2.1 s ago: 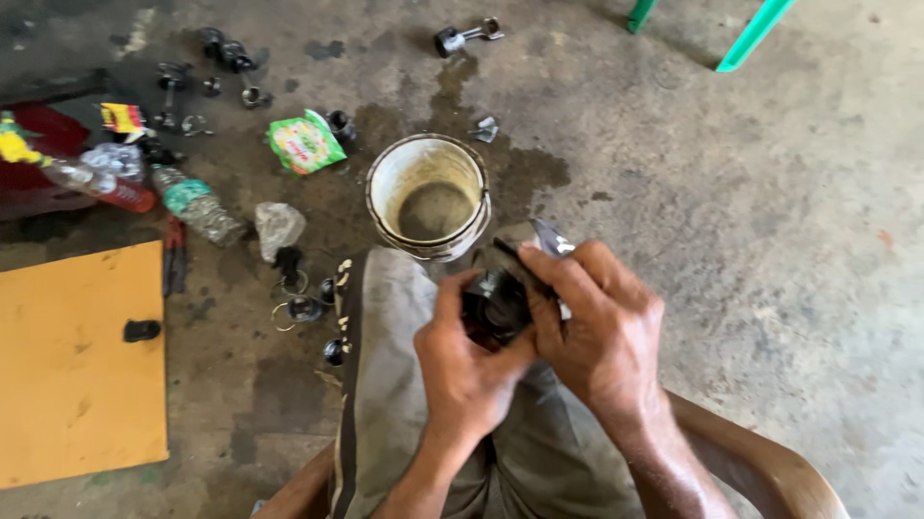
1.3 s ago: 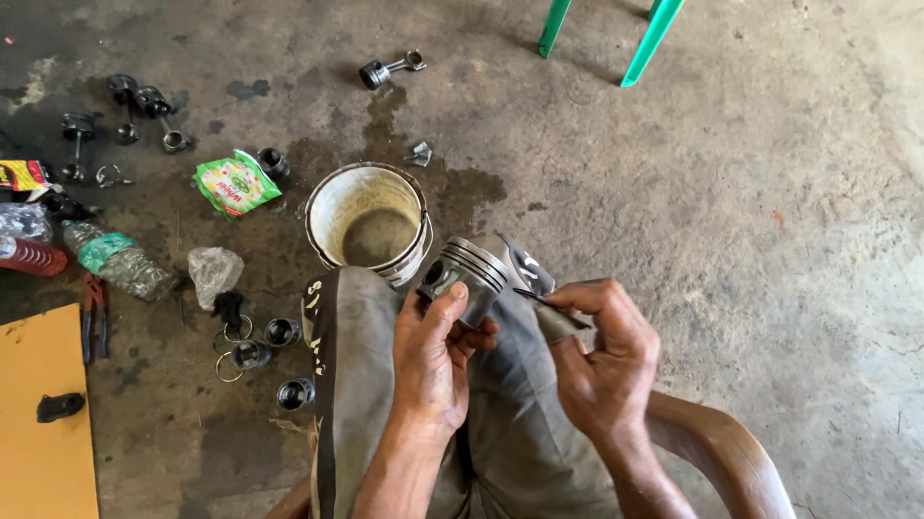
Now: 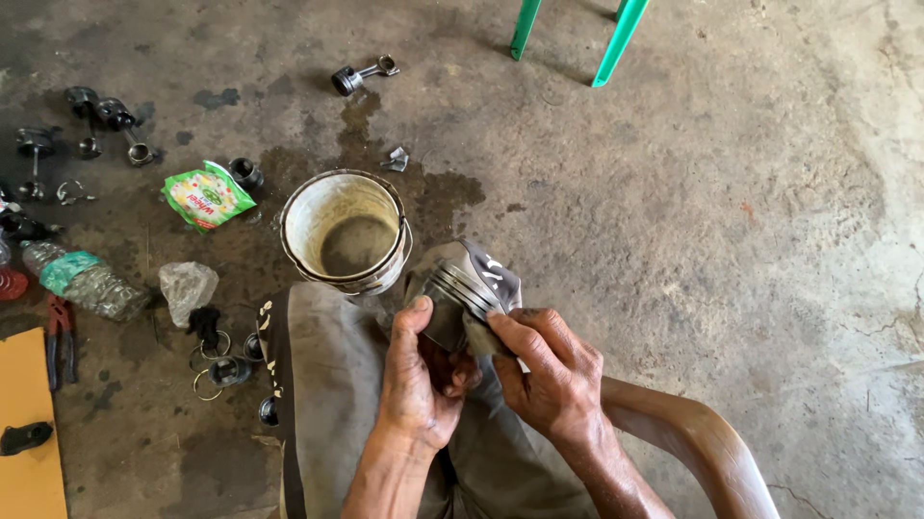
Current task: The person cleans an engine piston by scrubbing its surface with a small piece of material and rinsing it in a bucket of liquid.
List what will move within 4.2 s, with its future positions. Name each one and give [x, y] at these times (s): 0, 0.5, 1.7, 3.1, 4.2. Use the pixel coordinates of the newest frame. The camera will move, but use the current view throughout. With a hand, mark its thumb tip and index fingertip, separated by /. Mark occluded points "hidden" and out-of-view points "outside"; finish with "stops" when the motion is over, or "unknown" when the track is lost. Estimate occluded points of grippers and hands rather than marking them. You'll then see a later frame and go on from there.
grooved metal engine piston: [453, 303] [456, 335] hidden [444, 380] hidden
dark folded piece of sandpaper: [485, 333] [492, 323] [475, 312] [492, 316] [478, 315]
left hand: [419, 302]/[454, 325] [488, 353]/[442, 321] [460, 337]/[451, 316] [474, 344]/[477, 300] [468, 315]/[474, 300]
right hand: [504, 346]/[498, 314] [498, 321]/[496, 307] [476, 321]/[472, 316] [495, 318]/[486, 319] [489, 329]/[484, 297]

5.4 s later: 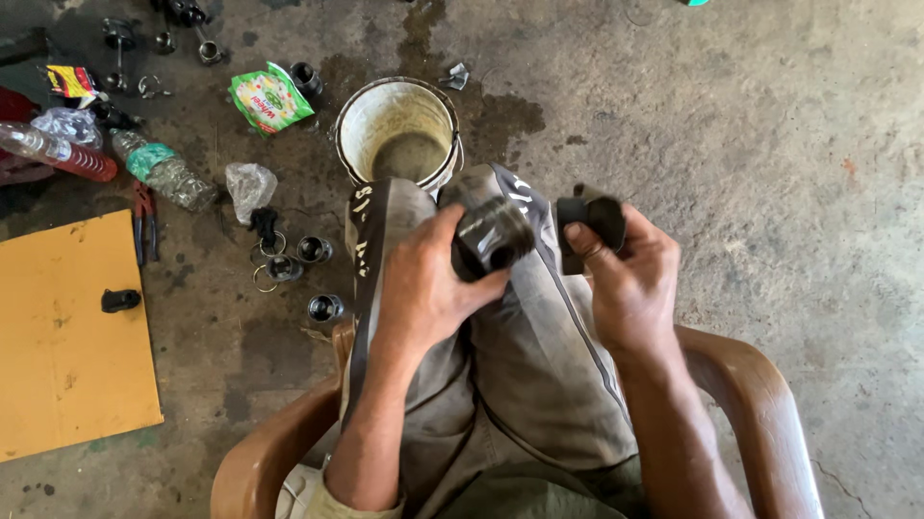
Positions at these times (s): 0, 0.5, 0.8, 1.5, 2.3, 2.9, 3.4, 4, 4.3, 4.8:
grooved metal engine piston: [492, 238] [498, 223] [501, 221] [495, 231] [496, 223] [489, 230] [491, 243] [487, 217] [482, 225] [474, 223]
dark folded piece of sandpaper: [589, 229] [546, 246] [545, 247] [531, 221] [532, 243] [519, 240] [511, 230] [514, 208] [513, 238] [504, 221]
left hand: [505, 276]/[463, 214] [513, 260]/[477, 194] [520, 257]/[480, 196] [516, 245]/[498, 230] [512, 238]/[485, 226] [507, 250]/[481, 224] [518, 266]/[487, 225] [492, 257]/[468, 192] [508, 254]/[456, 198] [499, 254]/[456, 205]
right hand: [575, 231]/[574, 228] [544, 250]/[557, 244] [545, 250]/[556, 241] [545, 236]/[541, 215] [538, 253]/[534, 218] [549, 256]/[530, 226] [543, 245]/[524, 218] [517, 211]/[514, 191] [511, 230]/[519, 227] [533, 225]/[507, 187]

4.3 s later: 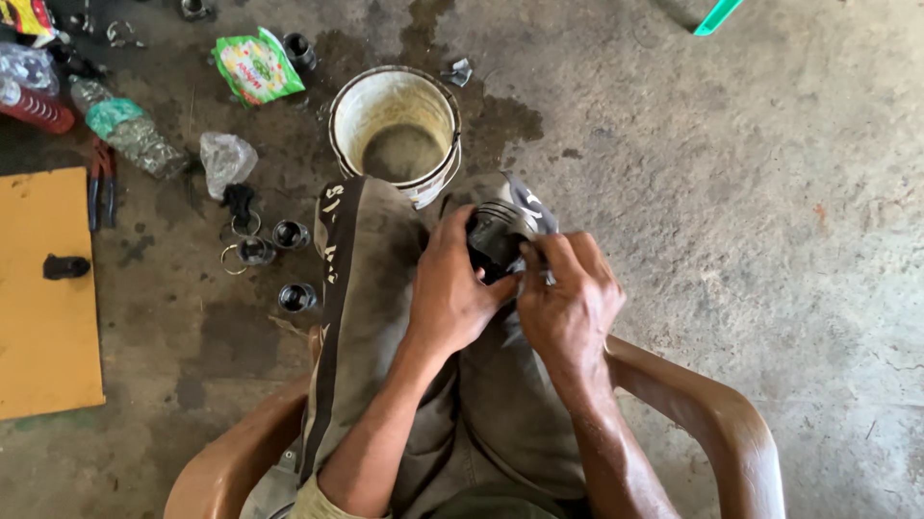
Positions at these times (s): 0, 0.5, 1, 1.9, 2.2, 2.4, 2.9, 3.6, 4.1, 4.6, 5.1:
grooved metal engine piston: [498, 236] [489, 233] [500, 238] [498, 219] [510, 239] [515, 241] [523, 238] [512, 233] [518, 225] [520, 240] [535, 233]
dark folded piece of sandpaper: [531, 257] [522, 236] [513, 227] [520, 225] [517, 215] [517, 214] [545, 231] [535, 219] [544, 249] [531, 227] [532, 198]
left hand: [521, 270]/[472, 204] [510, 268]/[470, 210] [522, 270]/[480, 218] [508, 250]/[489, 204] [529, 269]/[490, 212] [530, 273]/[495, 220] [529, 276]/[507, 218] [529, 269]/[498, 198] [529, 261]/[497, 217] [534, 268]/[506, 229] [534, 263]/[520, 211]
right hand: [530, 248]/[539, 246] [551, 244]/[531, 203] [547, 246]/[525, 202] [548, 241]/[538, 186] [547, 221]/[526, 177] [548, 224]/[521, 184] [566, 253]/[557, 199] [558, 238]/[560, 176] [556, 269]/[555, 209] [559, 247]/[554, 188] [554, 210]/[539, 170]

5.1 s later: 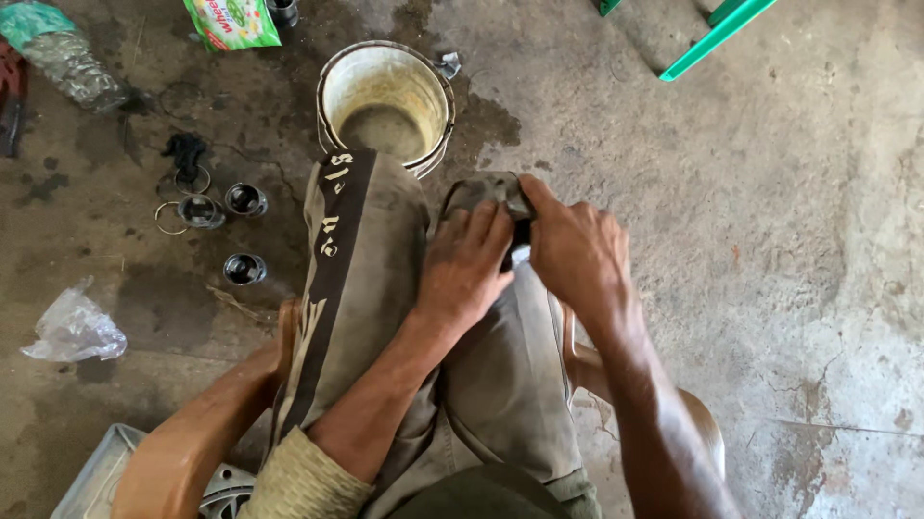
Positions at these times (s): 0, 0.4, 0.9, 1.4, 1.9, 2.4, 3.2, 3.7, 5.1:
grooved metal engine piston: [515, 235] [489, 237] [490, 244] [513, 240] [512, 255] [506, 260] [497, 245] [510, 236] [524, 256]
dark folded piece of sandpaper: [517, 200] [510, 252] [496, 212] [517, 210] [533, 276] [509, 230] [503, 234] [517, 215] [547, 267]
left hand: [507, 264]/[508, 212] [503, 271]/[479, 215] [509, 269]/[483, 220] [515, 286]/[513, 227] [526, 291]/[498, 228] [521, 287]/[495, 231] [510, 280]/[491, 222] [517, 274]/[504, 226] [521, 291]/[508, 221]
right hand: [537, 216]/[528, 174] [526, 271]/[538, 218] [526, 219]/[515, 184] [537, 217]/[532, 190] [539, 286]/[559, 232] [530, 242]/[532, 204] [530, 259]/[524, 215] [533, 232]/[530, 206] [551, 282]/[568, 232]

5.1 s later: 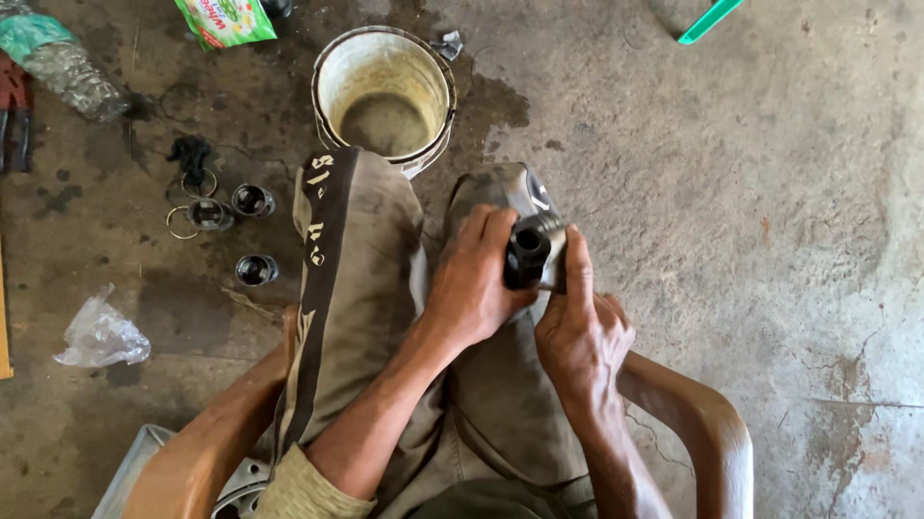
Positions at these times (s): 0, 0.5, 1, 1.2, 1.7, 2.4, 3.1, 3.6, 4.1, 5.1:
grooved metal engine piston: [531, 251] [514, 240] [516, 237] [510, 233] [529, 235] [550, 255] [551, 255] [359, 137] [364, 186] [369, 71]
dark folded piece of sandpaper: [556, 261] [530, 247] [534, 227] [531, 249] [613, 126] [622, 240] [637, 248] [575, 192] [533, 201] hidden
left hand: [531, 287]/[513, 216] [522, 275]/[502, 213] [530, 271]/[504, 209] [524, 266]/[497, 209] [525, 269]/[510, 199] [600, 306]/[507, 198] [586, 287]/[531, 205] [369, 140]/[333, 98] [372, 201]/[362, 176] [386, 76]/[342, 45]
right hand: [561, 276]/[576, 223] [547, 259]/[549, 207] [555, 250]/[554, 199] [547, 264]/[552, 212] [621, 152]/[612, 136] [618, 258]/[588, 254] [634, 272]/[600, 261] [571, 210]/[545, 214] [532, 210]/[519, 196] [362, 207]/[374, 192]

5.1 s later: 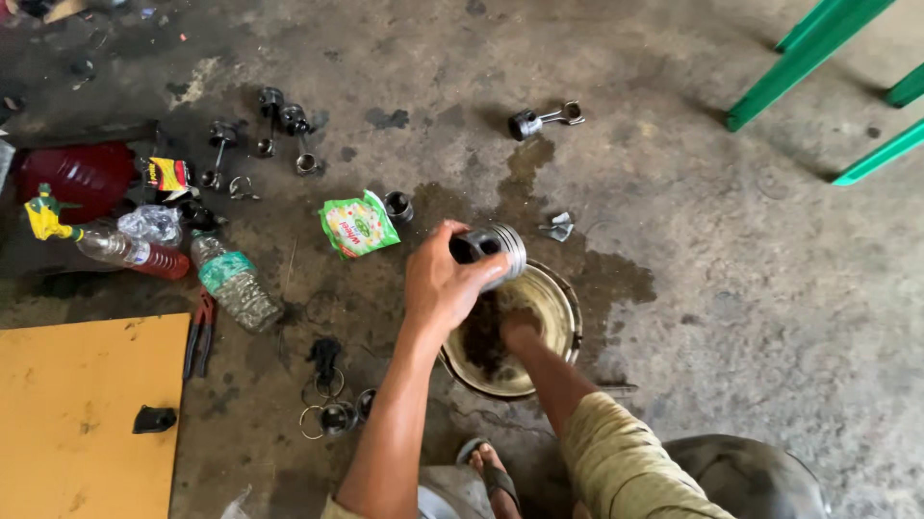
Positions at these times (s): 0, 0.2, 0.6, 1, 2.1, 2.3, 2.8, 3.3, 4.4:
grooved metal engine piston: [489, 255] [485, 245] [475, 240] [486, 245] [501, 236] [505, 237] [500, 245] [506, 265] [514, 261]
dark folded piece of sandpaper: hidden hidden [506, 261] [545, 235] [546, 236] [548, 233] [571, 214] [559, 209] [548, 247]
left hand: [504, 261]/[466, 234] [499, 242]/[477, 226] [478, 231]/[459, 218] [497, 245]/[467, 216] [490, 246]/[474, 202] [495, 250]/[468, 204] [507, 251]/[472, 204] [515, 261]/[506, 220] [536, 265]/[517, 234]
right hand: [491, 334]/[502, 317] [486, 340]/[493, 332] [508, 272]/[500, 266] [545, 265]/[538, 242] [541, 259]/[538, 246] [544, 253]/[545, 240] [566, 235]/[566, 227] [568, 229]/[576, 231] [581, 266]/[577, 252]

